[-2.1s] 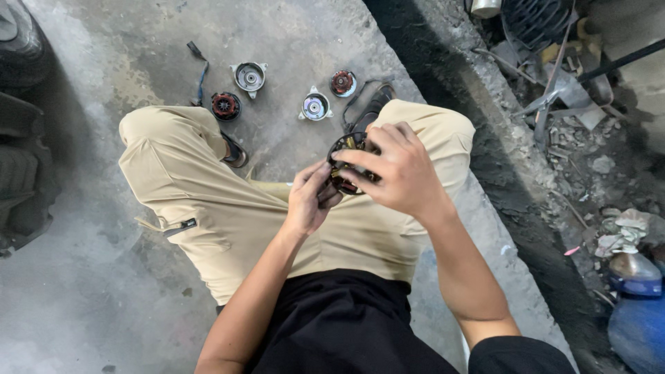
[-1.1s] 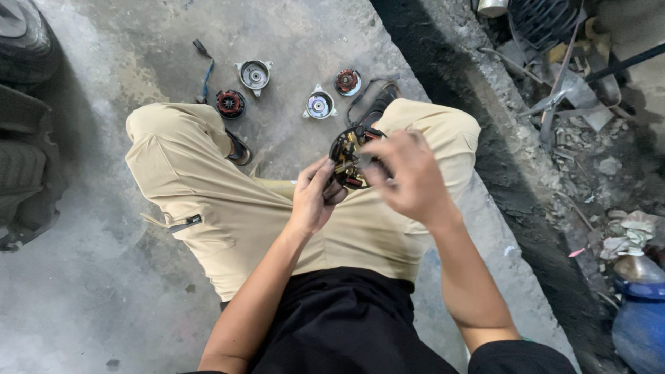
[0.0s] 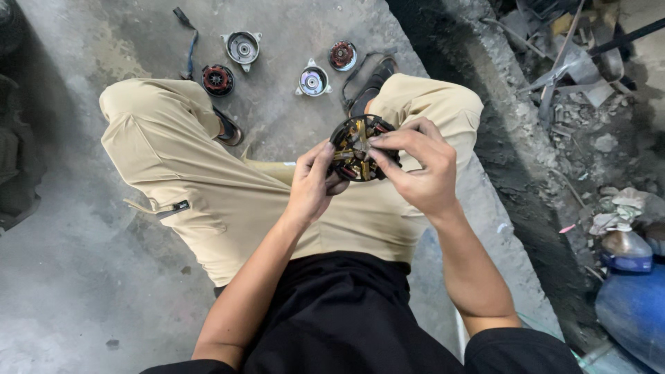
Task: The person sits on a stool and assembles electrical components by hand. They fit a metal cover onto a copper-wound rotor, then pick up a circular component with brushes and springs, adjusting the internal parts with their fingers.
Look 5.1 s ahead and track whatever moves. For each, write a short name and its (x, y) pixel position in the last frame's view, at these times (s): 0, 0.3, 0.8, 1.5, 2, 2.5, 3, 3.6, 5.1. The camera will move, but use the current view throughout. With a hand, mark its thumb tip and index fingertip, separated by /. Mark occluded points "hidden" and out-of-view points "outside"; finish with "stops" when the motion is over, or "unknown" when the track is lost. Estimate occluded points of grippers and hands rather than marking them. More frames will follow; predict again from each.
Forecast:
round black brush holder plate with brass guides and springs: (364, 148) (364, 147) (362, 145) (357, 143) (324, 131) (304, 144) (319, 154) (352, 131) (353, 126)
left hand: (329, 146)/(349, 137) (328, 145)/(348, 137) (328, 142)/(347, 137) (320, 140)/(338, 140) (288, 125)/(309, 114) (272, 135)/(291, 119) (289, 129)/(303, 123) (325, 153)/(333, 128) (342, 147)/(339, 127)
right hand: (372, 152)/(378, 141) (371, 151)/(377, 139) (370, 147)/(378, 137) (376, 162)/(368, 150) (325, 170)/(333, 144) (309, 167)/(321, 135) (367, 151)/(358, 147) (385, 139)/(375, 119) (365, 128)/(375, 121)

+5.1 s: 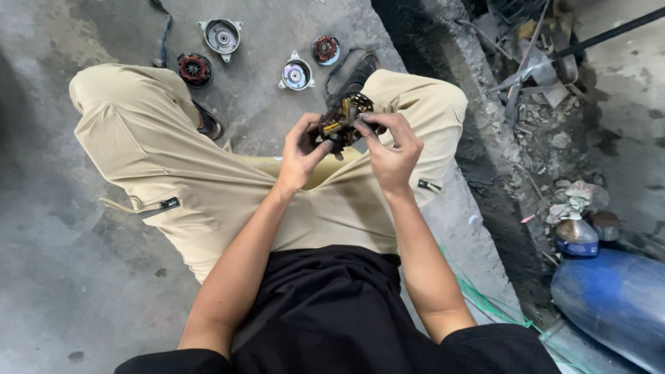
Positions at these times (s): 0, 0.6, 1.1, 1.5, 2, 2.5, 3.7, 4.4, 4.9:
round black brush holder plate with brass guides and springs: (345, 122) (343, 122) (342, 122) (340, 120) (339, 119) (334, 113) (338, 118) (339, 124) (334, 120)
left hand: (332, 142)/(330, 122) (331, 142)/(329, 123) (331, 141)/(328, 120) (328, 140)/(324, 118) (327, 138)/(323, 118) (320, 138)/(314, 118) (321, 144)/(313, 130) (329, 149)/(318, 136) (325, 150)/(310, 133)
right hand: (358, 124)/(369, 117) (355, 125)/(365, 118) (353, 123)/(361, 118) (350, 123)/(358, 117) (357, 132)/(350, 121) (367, 130)/(367, 115) (331, 154)/(338, 140) (352, 138)/(353, 131) (343, 140)/(348, 128)

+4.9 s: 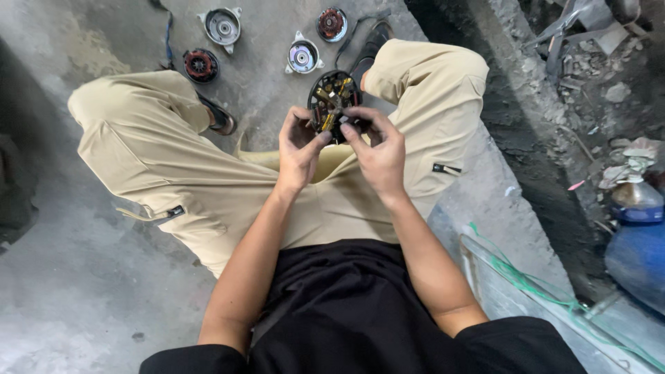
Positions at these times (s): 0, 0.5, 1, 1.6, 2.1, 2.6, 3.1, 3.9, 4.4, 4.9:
round black brush holder plate with brass guides and springs: (335, 104) (335, 106) (340, 105) (339, 108) (342, 109) (348, 112) (350, 114) (349, 113) (338, 108) (331, 105)
left hand: (329, 137)/(311, 121) (327, 138)/(309, 120) (328, 136)/(316, 108) (329, 138)/(312, 121) (332, 140)/(316, 123) (333, 138)/(323, 123) (334, 139)/(327, 121) (333, 138)/(327, 120) (327, 135)/(317, 119) (327, 136)/(308, 106)
right hand: (344, 126)/(349, 111) (340, 126)/(350, 112) (344, 122)/(351, 111) (343, 124)/(352, 113) (347, 124)/(356, 115) (349, 124)/(358, 120) (351, 124)/(358, 119) (353, 125)/(357, 118) (339, 132)/(340, 116) (363, 116)/(378, 87)

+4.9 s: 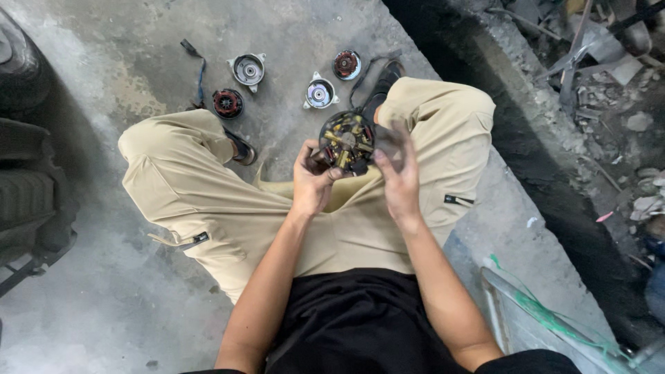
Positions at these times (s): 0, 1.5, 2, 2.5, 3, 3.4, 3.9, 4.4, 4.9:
round black brush holder plate with brass guides and springs: (347, 142) (345, 146) (338, 143) stops
left hand: (342, 170)/(326, 144) (342, 176)/(332, 140) (340, 168)/(322, 131) (340, 167)/(322, 132) (336, 162)/(319, 129) (337, 161)/(320, 130) stops
right hand: (376, 152)/(390, 126) (366, 152)/(364, 132) (358, 151)/(375, 114) (351, 147)/(377, 108) (341, 171)/(337, 143) (341, 169)/(337, 144) (343, 160)/(339, 141) (346, 155)/(343, 141) (346, 154)/(343, 144)

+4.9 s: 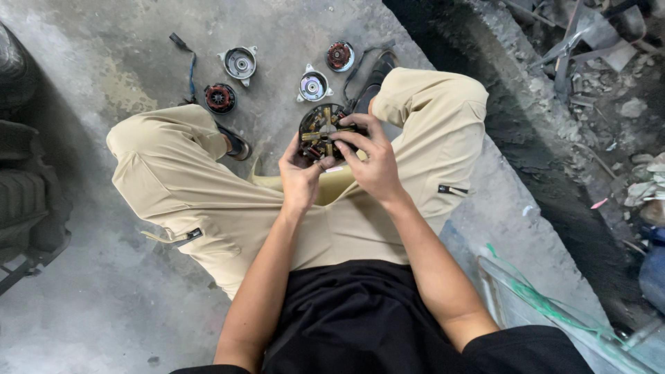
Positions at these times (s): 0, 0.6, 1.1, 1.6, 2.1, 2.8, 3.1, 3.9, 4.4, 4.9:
round black brush holder plate with brass guides and springs: (327, 133) (328, 136) (330, 139) (330, 142) (332, 136) (344, 139) (344, 143) (332, 146) (325, 139) (337, 148)
left hand: (333, 159)/(316, 125) (333, 157)/(320, 128) (324, 146)/(317, 126) (325, 150)/(317, 131) (305, 150)/(311, 128) (317, 151)/(330, 134) (313, 155)/(317, 129) (312, 173)/(315, 146) (308, 168)/(303, 136) (316, 179)/(312, 128)
right hand: (339, 146)/(335, 135) (337, 149)/(337, 139) (339, 149)/(337, 140) (338, 153)/(337, 144) (330, 171)/(337, 141) (354, 168)/(349, 148) (348, 173)/(348, 152) (342, 182)/(343, 155) (335, 178)/(336, 149) (342, 181)/(347, 164)

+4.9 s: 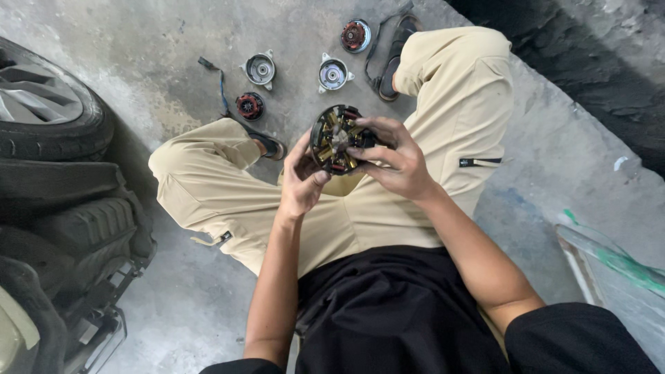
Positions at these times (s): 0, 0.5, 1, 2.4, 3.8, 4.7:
left hand: (325, 173)/(318, 123) (327, 168)/(315, 128) (337, 173)/(325, 140) (343, 175)/(335, 144) (342, 169)/(334, 146) (349, 168)/(337, 144)
right hand: (353, 171)/(351, 154) (346, 156)/(344, 134) (337, 158)/(340, 137) (344, 149)/(347, 139) (343, 145)/(344, 135) (348, 144)/(348, 132)

